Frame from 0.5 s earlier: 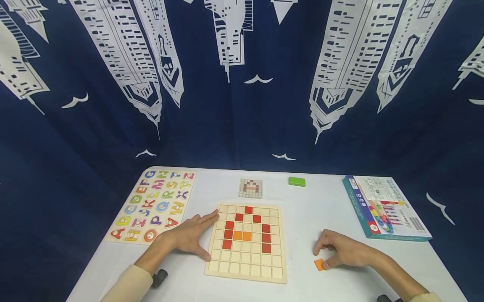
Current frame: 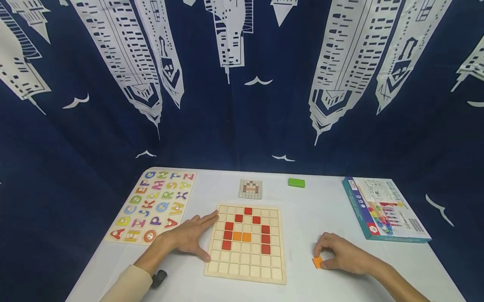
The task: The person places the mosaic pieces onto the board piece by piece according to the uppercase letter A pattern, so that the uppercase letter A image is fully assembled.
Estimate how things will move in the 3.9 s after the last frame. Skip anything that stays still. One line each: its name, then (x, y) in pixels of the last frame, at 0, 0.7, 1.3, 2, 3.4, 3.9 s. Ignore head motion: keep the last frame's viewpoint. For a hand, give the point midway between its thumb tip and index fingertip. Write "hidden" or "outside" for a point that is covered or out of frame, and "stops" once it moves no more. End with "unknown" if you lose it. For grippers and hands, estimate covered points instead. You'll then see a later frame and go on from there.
orange square mosaic tile: (318, 263) (316, 251) (302, 248) (275, 240) (256, 235) (256, 238)
right hand: (322, 261) (321, 250) (308, 246) (279, 239) (259, 234) (258, 236)

